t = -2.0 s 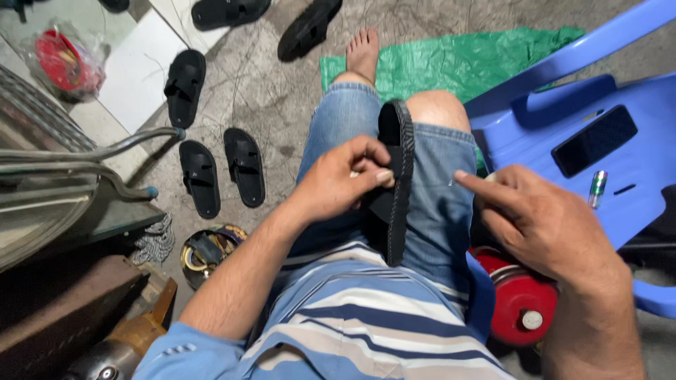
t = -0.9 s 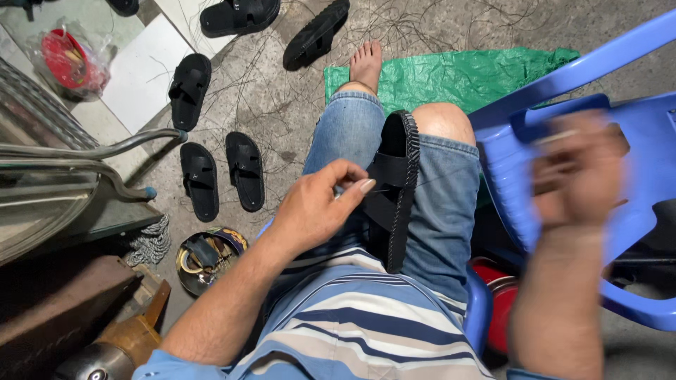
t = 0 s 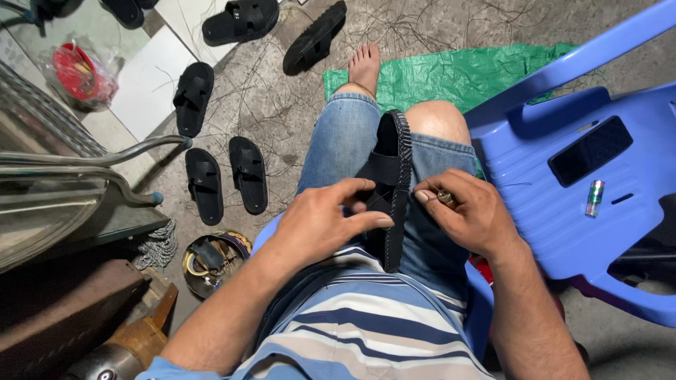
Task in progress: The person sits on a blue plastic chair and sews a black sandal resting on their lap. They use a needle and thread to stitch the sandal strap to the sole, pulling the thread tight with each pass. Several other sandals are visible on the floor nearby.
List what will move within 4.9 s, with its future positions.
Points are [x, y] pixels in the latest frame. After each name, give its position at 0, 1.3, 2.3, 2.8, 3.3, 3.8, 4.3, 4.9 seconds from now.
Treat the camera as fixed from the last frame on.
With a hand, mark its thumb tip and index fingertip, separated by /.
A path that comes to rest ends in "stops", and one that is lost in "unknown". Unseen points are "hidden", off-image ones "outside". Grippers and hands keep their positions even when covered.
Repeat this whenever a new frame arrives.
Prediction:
brass-handled sewing awl: [445, 196] [436, 192] [426, 191] [421, 191] [429, 190] [425, 187] [424, 187] [476, 208]
thin black sewing thread: [414, 192] [334, 201] hidden hidden hidden hidden hidden [436, 195]
left hand: [387, 225]/[378, 190] [258, 172]/[259, 169] [399, 198]/[400, 190] [389, 199]/[391, 192] [379, 214]/[385, 209] [379, 199]/[374, 178] [390, 198]/[384, 180] [380, 184]/[397, 168]
right hand: [418, 194]/[418, 190] [443, 212]/[418, 186] [424, 196]/[411, 181] [417, 189]/[410, 187] [429, 200]/[412, 181] [424, 191]/[410, 184] [424, 195]/[413, 185] [455, 225]/[441, 175]

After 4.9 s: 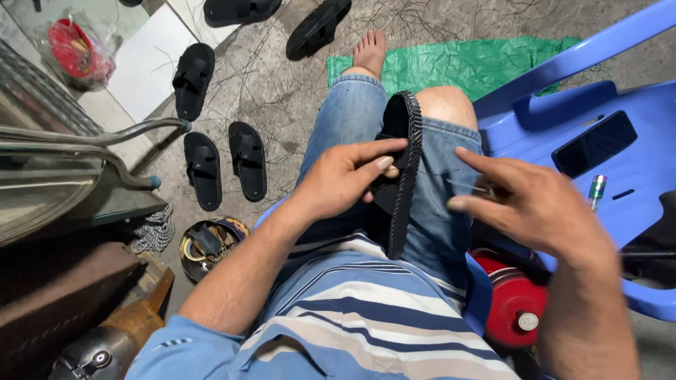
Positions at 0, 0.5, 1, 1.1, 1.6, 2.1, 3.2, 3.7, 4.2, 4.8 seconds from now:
brass-handled sewing awl: [484, 190] [443, 192] [667, 148] [632, 139] [457, 177] [460, 174] [464, 241] [457, 208] [450, 178] [447, 172]
thin black sewing thread: [444, 175] [390, 182] [388, 172] [383, 177] [444, 104] [448, 104] [423, 232] [373, 181] hidden hidden
left hand: [387, 162]/[404, 147] [375, 201]/[377, 166] [371, 179]/[368, 171] [367, 183]/[364, 180] [367, 231]/[376, 235] [402, 196]/[385, 169] [412, 227]/[421, 211] [246, 209]/[235, 207] [404, 145]/[406, 132] [420, 143]/[418, 141]
right hand: [461, 206]/[449, 156] [415, 192]/[407, 185] [674, 104]/[666, 96] [580, 119]/[586, 99] [429, 172]/[431, 168] [430, 165]/[429, 161] [432, 243]/[433, 245] [651, 222]/outside [444, 192]/[428, 170] [444, 184]/[424, 163]

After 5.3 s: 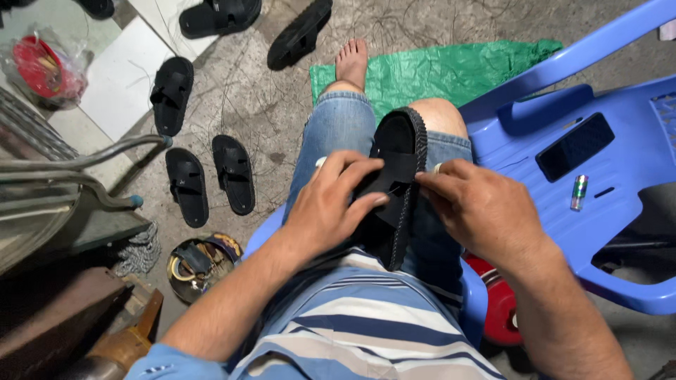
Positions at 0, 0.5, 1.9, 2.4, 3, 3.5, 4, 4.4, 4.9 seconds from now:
brass-handled sewing awl: [435, 187] [435, 187] [434, 190] [475, 194] [429, 204] [612, 189] [454, 187] [462, 204] [454, 203]
thin black sewing thread: hidden hidden hidden [434, 198] [405, 197] [376, 189] [422, 178] [421, 198] [412, 187]
left hand: [384, 200]/[388, 165] [361, 236]/[359, 232] [389, 208]/[397, 195] [411, 206]/[416, 183] [399, 212]/[404, 204] [370, 220]/[370, 201] [381, 294]/[398, 301] [394, 219]/[377, 193] [384, 194]/[388, 181]
right hand: [429, 197]/[421, 182] [428, 197]/[424, 185] [434, 201]/[422, 190] [482, 209]/[452, 184] [421, 205]/[421, 197] [563, 176]/[562, 156] [426, 178]/[427, 173] [428, 191]/[430, 186] [421, 187]/[423, 183]

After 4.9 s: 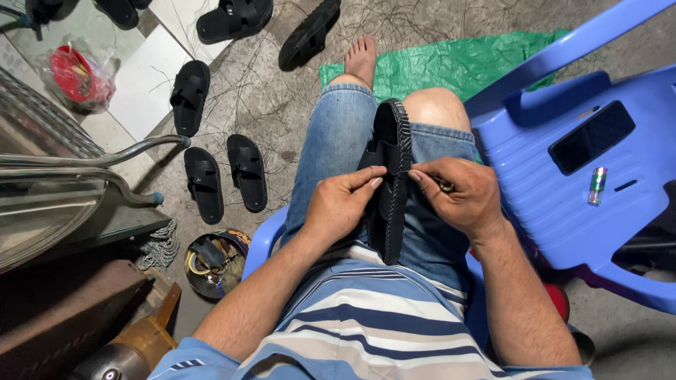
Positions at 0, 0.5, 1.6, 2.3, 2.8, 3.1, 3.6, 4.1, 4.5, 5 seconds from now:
brass-handled sewing awl: [446, 186] [551, 216] [440, 174] [437, 170] [426, 167] [425, 166] [425, 170] [421, 171] [421, 159] [420, 165]
thin black sewing thread: [405, 172] [360, 186] hidden hidden hidden hidden hidden hidden hidden hidden
left hand: [378, 180]/[382, 167] [253, 205]/[253, 205] [398, 185]/[396, 126] [410, 186]/[410, 126] [410, 186]/[410, 128] [386, 188]/[377, 139] [351, 216]/[355, 210] [380, 188]/[378, 171] [389, 184]/[369, 166] [386, 187]/[385, 168]
right hand: [413, 170]/[414, 167] [518, 221]/[513, 207] [443, 186]/[416, 162] [439, 179]/[419, 159] [421, 163]/[417, 158] [419, 172]/[415, 160] [423, 179]/[409, 164] [419, 172]/[408, 166] [423, 165]/[410, 164] [419, 174]/[409, 167]

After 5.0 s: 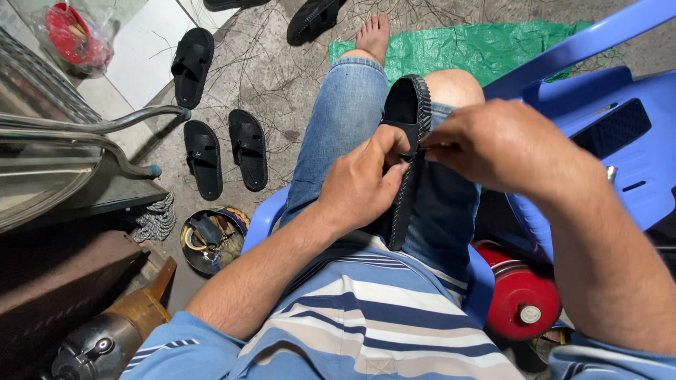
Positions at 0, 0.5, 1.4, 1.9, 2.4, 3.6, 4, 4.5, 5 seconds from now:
brass-handled sewing awl: [437, 148] [491, 152] [456, 174] [553, 174] [471, 157] [575, 162] [457, 156] [451, 152] [439, 151]
thin black sewing thread: hidden [441, 146] [420, 172] [390, 161] [432, 148] [373, 163] hidden hidden hidden
left hand: [399, 169]/[401, 148] [405, 167]/[421, 129] [405, 173]/[409, 168] [379, 177]/[375, 162] [365, 222]/[379, 227] [252, 165]/[267, 172] [393, 135]/[399, 118] [415, 130]/[414, 128] [391, 157]/[393, 129]
right hand: [436, 156]/[424, 149] [507, 174]/[473, 132] [440, 174]/[439, 165] [575, 129]/[587, 108] [439, 149]/[441, 143] [528, 164]/[533, 136] [460, 175]/[434, 145] [451, 170]/[425, 141] [435, 155]/[430, 144]

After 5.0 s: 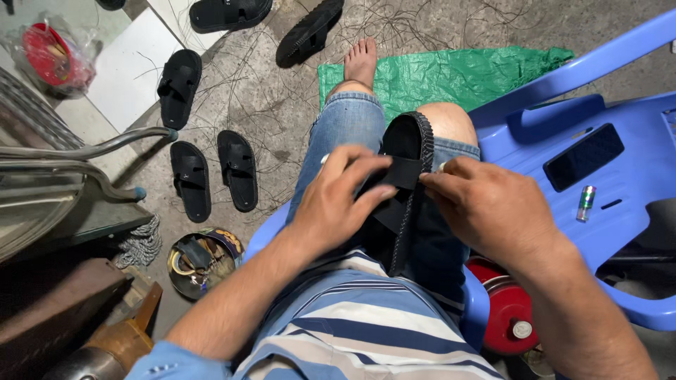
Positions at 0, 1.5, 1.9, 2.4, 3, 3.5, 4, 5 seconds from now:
brass-handled sewing awl: [438, 188] [432, 174] [440, 184] [433, 188] [419, 177] [418, 178] [433, 193] [449, 200]
left hand: [392, 194]/[394, 167] [399, 201]/[379, 187] [398, 212]/[404, 190] [395, 208]/[378, 191] [391, 200]/[375, 188] [390, 200]/[377, 188] [388, 205]/[389, 186] [409, 212]/[411, 205]
right hand: [435, 192]/[429, 181] [423, 187]/[430, 177] [439, 195]/[437, 189] [442, 193]/[437, 196] [428, 175]/[425, 181] [419, 178]/[426, 174] [443, 199]/[427, 186] [431, 197]/[444, 196]

